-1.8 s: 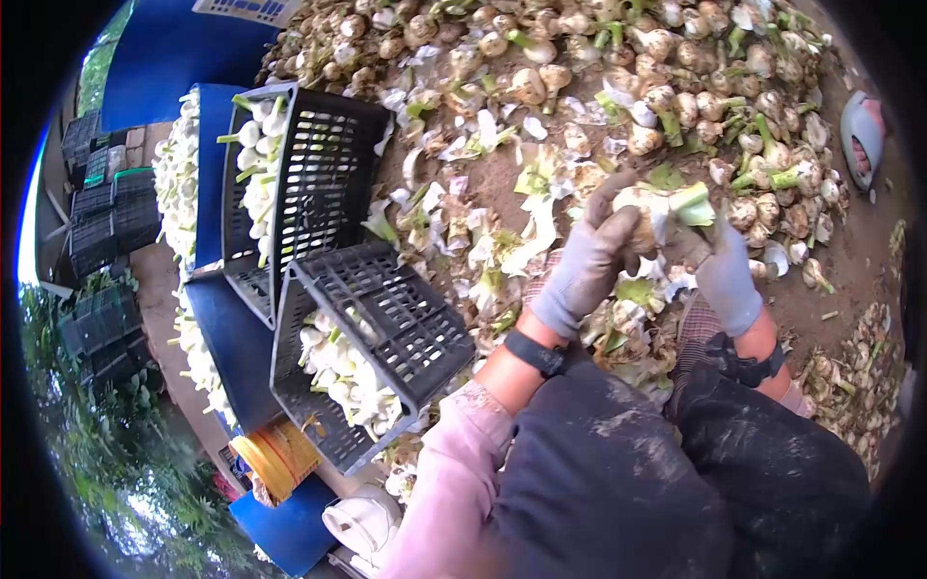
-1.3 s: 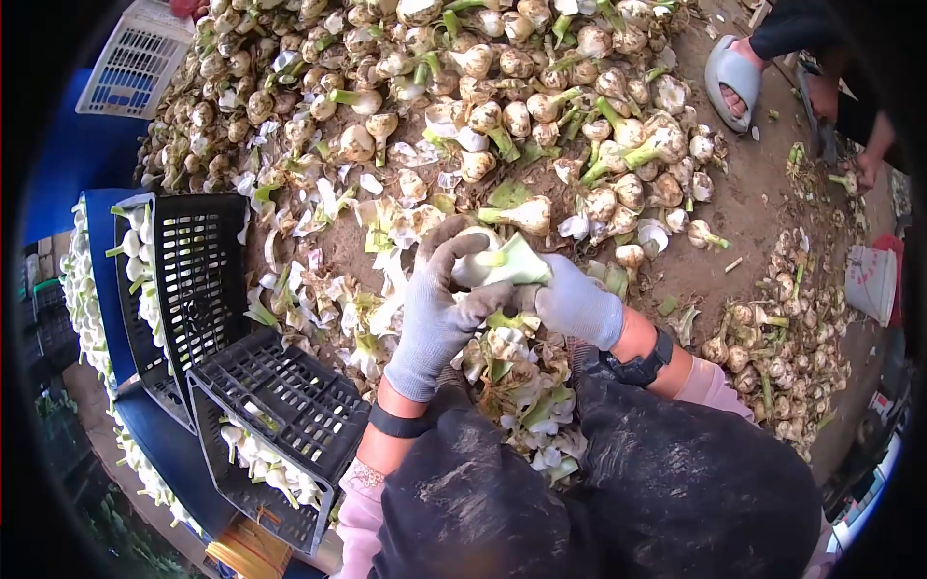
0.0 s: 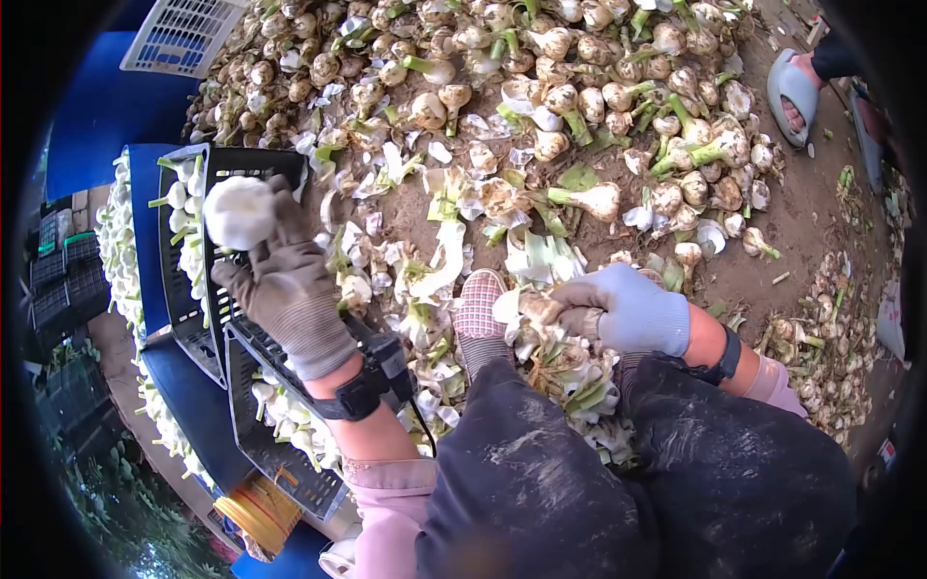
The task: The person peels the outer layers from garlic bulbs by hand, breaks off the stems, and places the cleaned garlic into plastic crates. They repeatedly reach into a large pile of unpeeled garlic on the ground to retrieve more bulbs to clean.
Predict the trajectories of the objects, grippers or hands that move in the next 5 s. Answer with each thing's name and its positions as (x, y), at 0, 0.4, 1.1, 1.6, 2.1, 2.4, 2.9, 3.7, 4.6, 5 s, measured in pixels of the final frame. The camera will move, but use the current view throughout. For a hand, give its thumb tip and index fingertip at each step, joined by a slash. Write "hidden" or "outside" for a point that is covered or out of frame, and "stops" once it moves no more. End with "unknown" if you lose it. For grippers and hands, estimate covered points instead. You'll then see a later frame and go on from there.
garlic bulb with green stem: hidden (356, 282) (555, 251) (563, 246) (548, 237) (540, 262) (513, 263) (496, 239) hidden hidden
garlic bulb with long green stem: (601, 201) (601, 201) (601, 201) (601, 201) (601, 201) (601, 201) (601, 201) (601, 201) (568, 248) (562, 240)
left hand: (226, 262)/(258, 204) (379, 271)/(351, 264) (582, 283)/(552, 209) (579, 268)/(555, 216) (536, 229)/(538, 204) (527, 230)/(517, 211) (478, 228)/(515, 225) (452, 221)/(481, 214) (577, 279)/(563, 222) (541, 235)/(554, 208)
right hand: (563, 327)/(546, 315) (577, 309)/(554, 283) (577, 231)/(570, 253) (587, 221)/(580, 254) (576, 243)/(572, 228) (570, 275)/(559, 262) (596, 344)/(598, 322) (567, 284)/(554, 261) (587, 229)/(586, 254) (599, 243)/(594, 238)

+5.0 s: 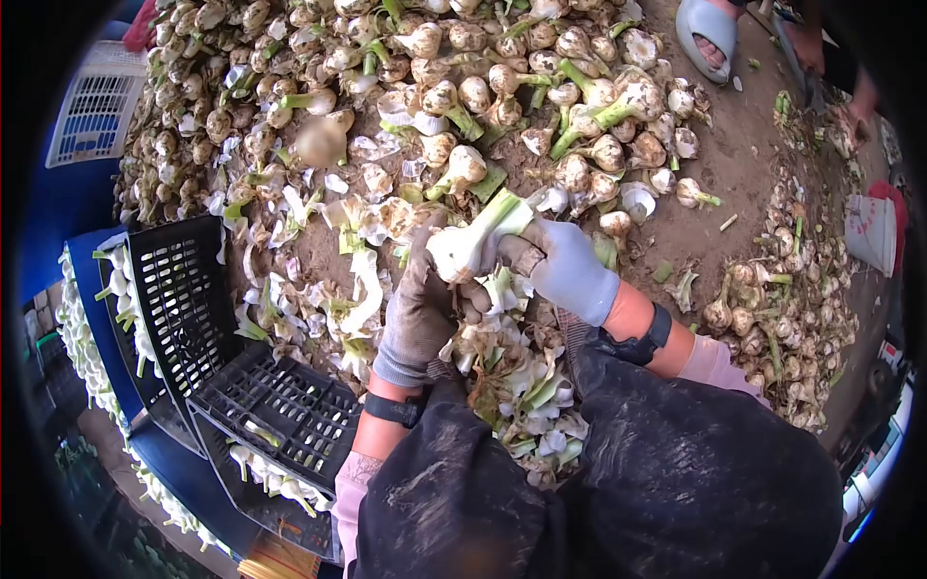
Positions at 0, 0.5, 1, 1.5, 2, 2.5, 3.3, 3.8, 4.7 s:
garlic bulb with long green stem: (455, 253) (451, 260) (392, 268) (360, 257) (322, 243) (278, 226) (278, 226) (278, 226) (233, 224)
small garlic bulb: hidden hidden (496, 243) (499, 226) (482, 262) (481, 255) (450, 248) (438, 274) hidden
left hand: (424, 257)/(445, 218) (461, 255)/(449, 237) (344, 258)/(378, 240) (393, 257)/(391, 233) (494, 281)/(470, 231) (488, 279)/(468, 226) (447, 256)/(450, 220) (463, 267)/(452, 245) (249, 222)/(224, 212)
right hand: (498, 244)/(496, 239) (481, 286)/(473, 277) (535, 395)/(527, 387) (514, 250)/(493, 239) (488, 238)/(487, 259) (493, 233)/(489, 257) (476, 248)/(465, 239) (481, 275)/(473, 258) (540, 292)/(515, 278)

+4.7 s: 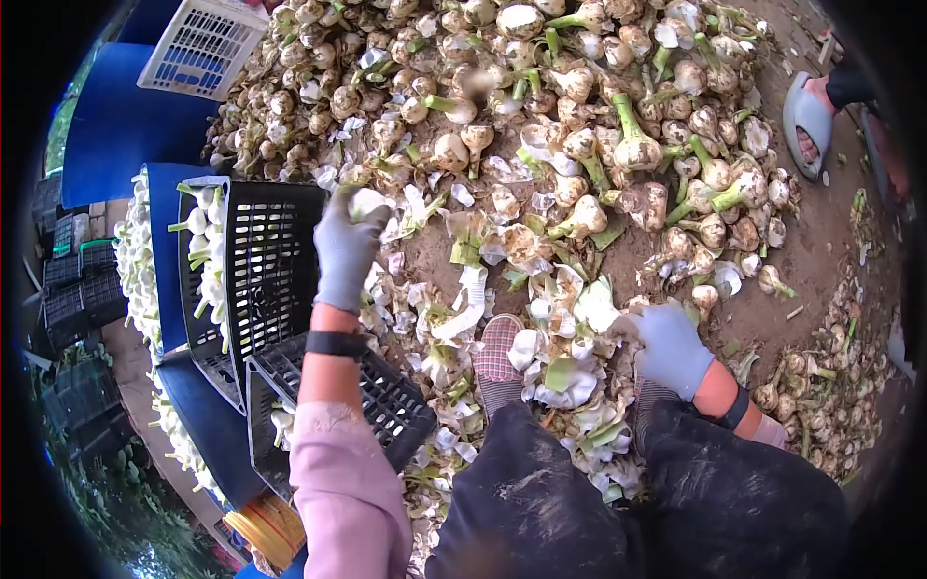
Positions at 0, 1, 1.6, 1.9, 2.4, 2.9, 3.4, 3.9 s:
small garlic bulb: hidden hidden hidden hidden (574, 351) (566, 333) (574, 337) (584, 342)
garlic bulb with short stem: (704, 297) (712, 301) (621, 308) (605, 309) (590, 305) (585, 298) (601, 309) (599, 313)
left hand: (375, 208)/(348, 190) (595, 331)/(609, 298) (620, 331)/(618, 289) (605, 326)/(604, 283) (592, 319)/(598, 279) (574, 300)/(573, 282) (612, 323)/(601, 286) (559, 326)/(567, 295)
right hand: (637, 345)/(619, 328) (702, 305)/(691, 286) (637, 294)/(627, 319) (623, 295)/(616, 319) (624, 304)/(619, 288) (616, 314)/(611, 303) (629, 309)/(624, 279) (651, 324)/(641, 297)

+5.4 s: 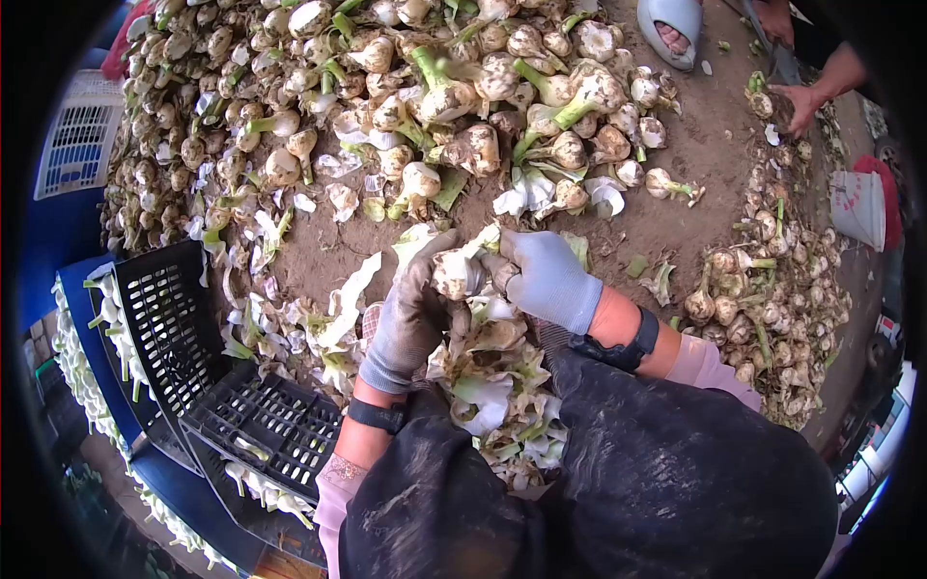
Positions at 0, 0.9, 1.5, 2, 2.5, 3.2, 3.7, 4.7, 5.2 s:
small dirty garlic bulb: (455, 274) (423, 287) (221, 447) hidden hidden hidden hidden hidden hidden
garlic bulb with thin pale stem: (569, 197) (569, 197) (563, 183) (450, 259) (462, 263) (439, 261) (445, 263) (435, 286) (379, 282)
left hand: (438, 269)/(455, 239) (389, 260)/(418, 249) (206, 454)/(194, 436) (473, 279)/(449, 233) (476, 278)/(455, 232) (427, 258)/(435, 231) (464, 280)/(445, 236) (435, 270)/(439, 260) (361, 265)/(383, 245)
right hand: (492, 265)/(493, 249) (505, 341)/(494, 335) (555, 213)/(541, 200) (470, 227)/(459, 241) (469, 236)/(470, 255) (461, 243)/(454, 258) (460, 239)/(466, 267) (484, 277)/(486, 264) (457, 300)/(472, 283)

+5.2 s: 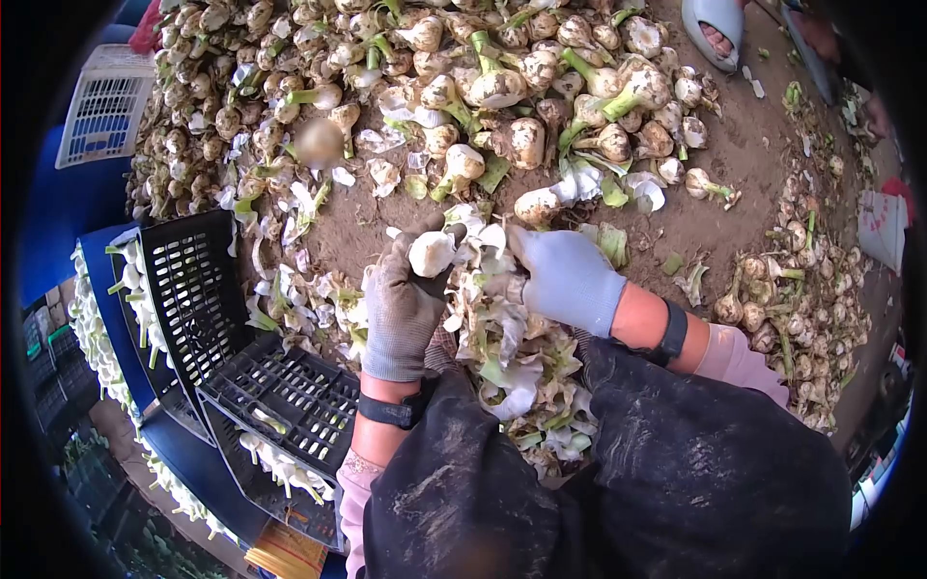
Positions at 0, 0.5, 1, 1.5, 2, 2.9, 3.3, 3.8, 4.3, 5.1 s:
garlic bulb with thin pale stem: (430, 253) (414, 259) (443, 290) hidden hidden hidden hidden hidden hidden hidden
garlic bulb with thick green stem: (535, 207) (535, 207) (542, 203) (549, 199) (483, 258) (467, 244) (458, 243) (472, 273) (133, 321) hidden
left hand: (404, 239)/(427, 221) (370, 251)/(395, 234) (403, 274)/(410, 283) (322, 360)/(283, 319) (506, 284)/(474, 229) (435, 237)/(480, 236) (443, 239)/(440, 227) (427, 257)/(452, 239) (157, 331)/(164, 271) (561, 220)/(556, 214)
right hand: (499, 281)/(514, 266) (489, 320)/(478, 289) (485, 251)/(489, 235) (533, 208)/(519, 190) (488, 248)/(509, 253) (507, 237)/(511, 216) (493, 250)/(487, 240) (516, 260)/(516, 249) (543, 330)/(525, 286) (570, 198)/(517, 234)

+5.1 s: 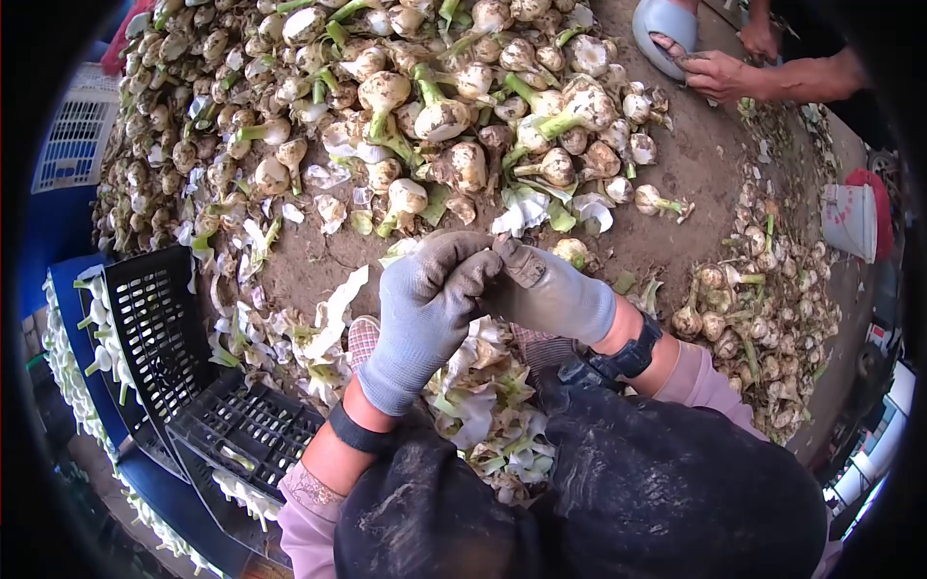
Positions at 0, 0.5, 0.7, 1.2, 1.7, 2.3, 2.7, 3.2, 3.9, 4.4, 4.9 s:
round garlic bulb with withered stem: (571, 255) (571, 255) (554, 248) (442, 276) (440, 280) (426, 272) (416, 295) (360, 289) hidden hidden hidden
left hand: (494, 259)/(490, 252) (467, 291)/(448, 277) (498, 302)/(479, 252) (463, 302)/(428, 244) (459, 308)/(433, 243) (431, 282)/(430, 253) (452, 300)/(422, 270) (347, 296)/(354, 279) (467, 281)/(439, 221) (467, 292)/(444, 241) (451, 276)/(431, 241)
right hand: (501, 236)/(451, 274) (589, 249)/(577, 216) (567, 258)/(558, 239) (458, 255)/(462, 274) (458, 260)/(461, 286) (452, 268)/(440, 258) (455, 297)/(444, 283) (495, 354)/(488, 339) (484, 214)/(462, 225) (469, 279)/(480, 277) (467, 265)/(471, 258)

